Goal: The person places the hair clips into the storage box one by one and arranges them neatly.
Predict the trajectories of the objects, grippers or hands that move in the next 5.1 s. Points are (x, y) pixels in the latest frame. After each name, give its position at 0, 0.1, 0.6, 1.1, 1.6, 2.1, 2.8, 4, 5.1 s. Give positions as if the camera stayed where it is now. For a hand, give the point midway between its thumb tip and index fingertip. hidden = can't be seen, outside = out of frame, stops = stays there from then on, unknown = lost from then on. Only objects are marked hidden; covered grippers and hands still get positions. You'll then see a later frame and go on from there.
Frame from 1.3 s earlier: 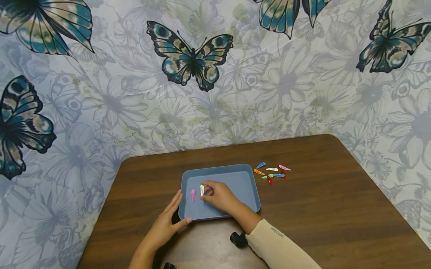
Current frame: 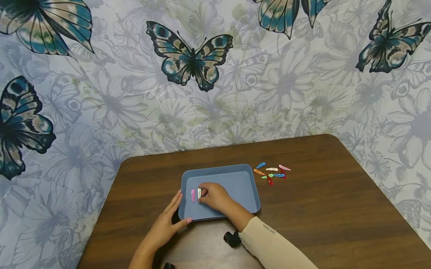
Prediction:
right hand: (192, 194) (192, 194) (192, 194) (192, 194) (192, 193) (192, 192) (193, 184) (203, 173) (231, 162)

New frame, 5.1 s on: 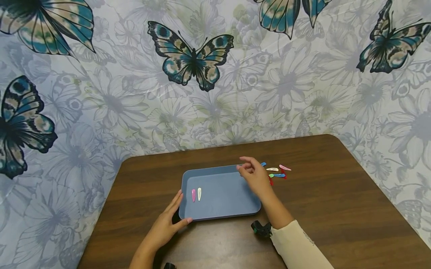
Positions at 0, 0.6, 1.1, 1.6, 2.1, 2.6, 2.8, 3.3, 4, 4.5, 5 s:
red snap hair clip: (271, 182) hidden hidden hidden hidden (270, 177) (269, 177) (268, 177) stops
right hand: (232, 162) (246, 166) (256, 169) (261, 172) (264, 176) (265, 179) (264, 179) (264, 180) (264, 180) (265, 178) (265, 176)

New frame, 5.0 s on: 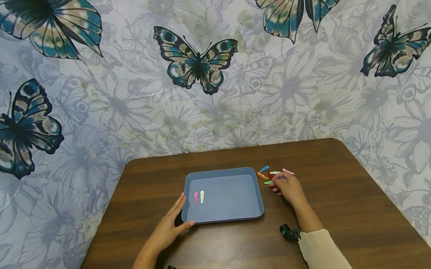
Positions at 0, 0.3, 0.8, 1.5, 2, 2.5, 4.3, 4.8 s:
red snap hair clip: (271, 177) (270, 177) (269, 177) (267, 177) (262, 178) (260, 178) (235, 181) (228, 183)
right hand: (268, 179) (266, 177) (263, 175) (259, 176) (254, 176) (253, 177) (228, 181) (221, 182)

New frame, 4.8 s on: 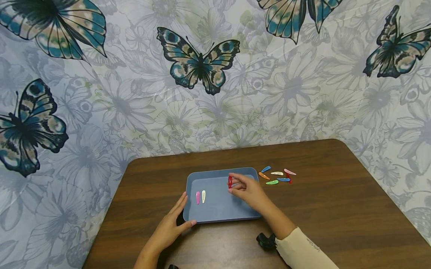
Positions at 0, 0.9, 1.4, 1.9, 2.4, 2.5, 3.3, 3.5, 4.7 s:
red snap hair clip: (230, 182) (221, 186) (215, 189) (211, 191) (210, 192) (210, 193) stops
right hand: (222, 182) (214, 186) (208, 189) (204, 191) (202, 192) (202, 192) (202, 196) stops

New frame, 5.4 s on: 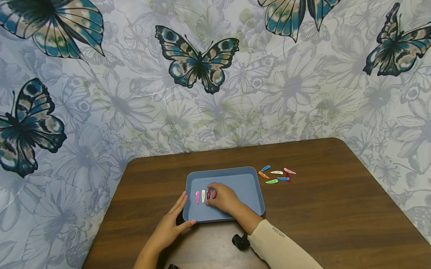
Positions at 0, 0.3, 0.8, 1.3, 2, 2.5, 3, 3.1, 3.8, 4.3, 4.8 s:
right hand: (201, 195) (201, 193) (202, 189) (202, 183) (213, 174) (224, 166) (233, 162) (236, 162) (249, 164) (259, 167) (266, 171)

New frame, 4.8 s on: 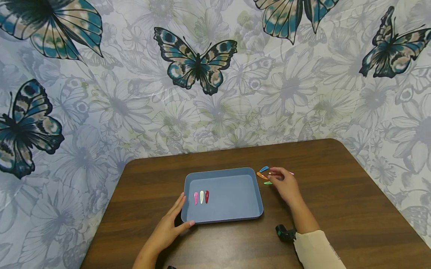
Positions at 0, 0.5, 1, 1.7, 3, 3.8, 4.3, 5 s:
right hand: (264, 172) (267, 176) (268, 180) (268, 182) (267, 183) (267, 183) (269, 179) (268, 175)

